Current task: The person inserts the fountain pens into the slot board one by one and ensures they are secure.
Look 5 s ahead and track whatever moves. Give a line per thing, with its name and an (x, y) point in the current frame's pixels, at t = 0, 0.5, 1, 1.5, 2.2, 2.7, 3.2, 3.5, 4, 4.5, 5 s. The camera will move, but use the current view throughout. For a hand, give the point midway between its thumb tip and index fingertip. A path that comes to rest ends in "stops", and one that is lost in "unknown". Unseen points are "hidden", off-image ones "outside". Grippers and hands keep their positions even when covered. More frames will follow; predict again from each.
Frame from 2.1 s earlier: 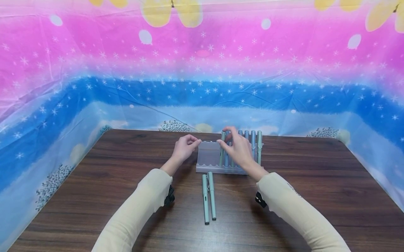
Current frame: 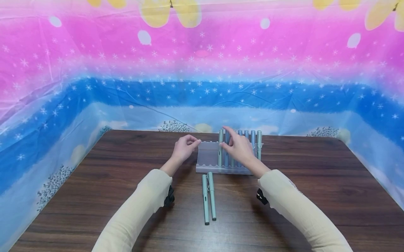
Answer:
pale green fountain pen: (212, 196) (212, 196) (212, 196) (212, 196) (212, 196) (218, 197) (228, 198) (228, 198) (230, 198) (228, 188) (224, 175)
right hand: (217, 134) (219, 146) (217, 165) (213, 175) (204, 176) (206, 178) (213, 179) (214, 179) (214, 178) (214, 168) (214, 154)

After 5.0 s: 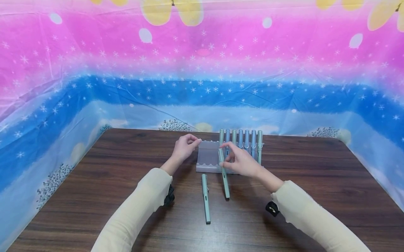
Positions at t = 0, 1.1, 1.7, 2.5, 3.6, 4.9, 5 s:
pale green fountain pen: (224, 174) (220, 144) (217, 147) stops
right hand: (215, 154) (215, 129) (213, 133) (212, 136) (210, 134) (211, 141) (211, 144)

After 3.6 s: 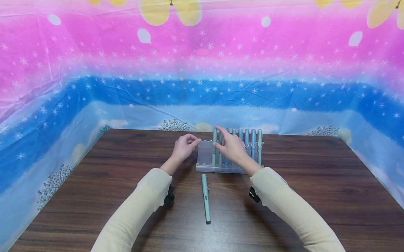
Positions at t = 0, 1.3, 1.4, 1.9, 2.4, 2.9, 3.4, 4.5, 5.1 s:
pale green fountain pen: (206, 199) (206, 199) (206, 199) (206, 199) (206, 199) (206, 199) (206, 198) (218, 200) (221, 202)
right hand: (210, 134) (211, 141) (211, 144) (213, 155) (212, 161) (208, 170) (202, 175) (206, 177) (205, 181)

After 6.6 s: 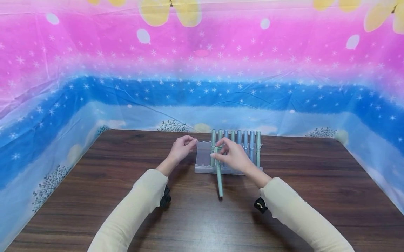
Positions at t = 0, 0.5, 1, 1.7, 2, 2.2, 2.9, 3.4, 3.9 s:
pale green fountain pen: (218, 172) (216, 158) (212, 148) (208, 147) (207, 149) (207, 149) (206, 149) (207, 149) hidden
right hand: (209, 150) (210, 138) (208, 129) (204, 131) (203, 133) stops

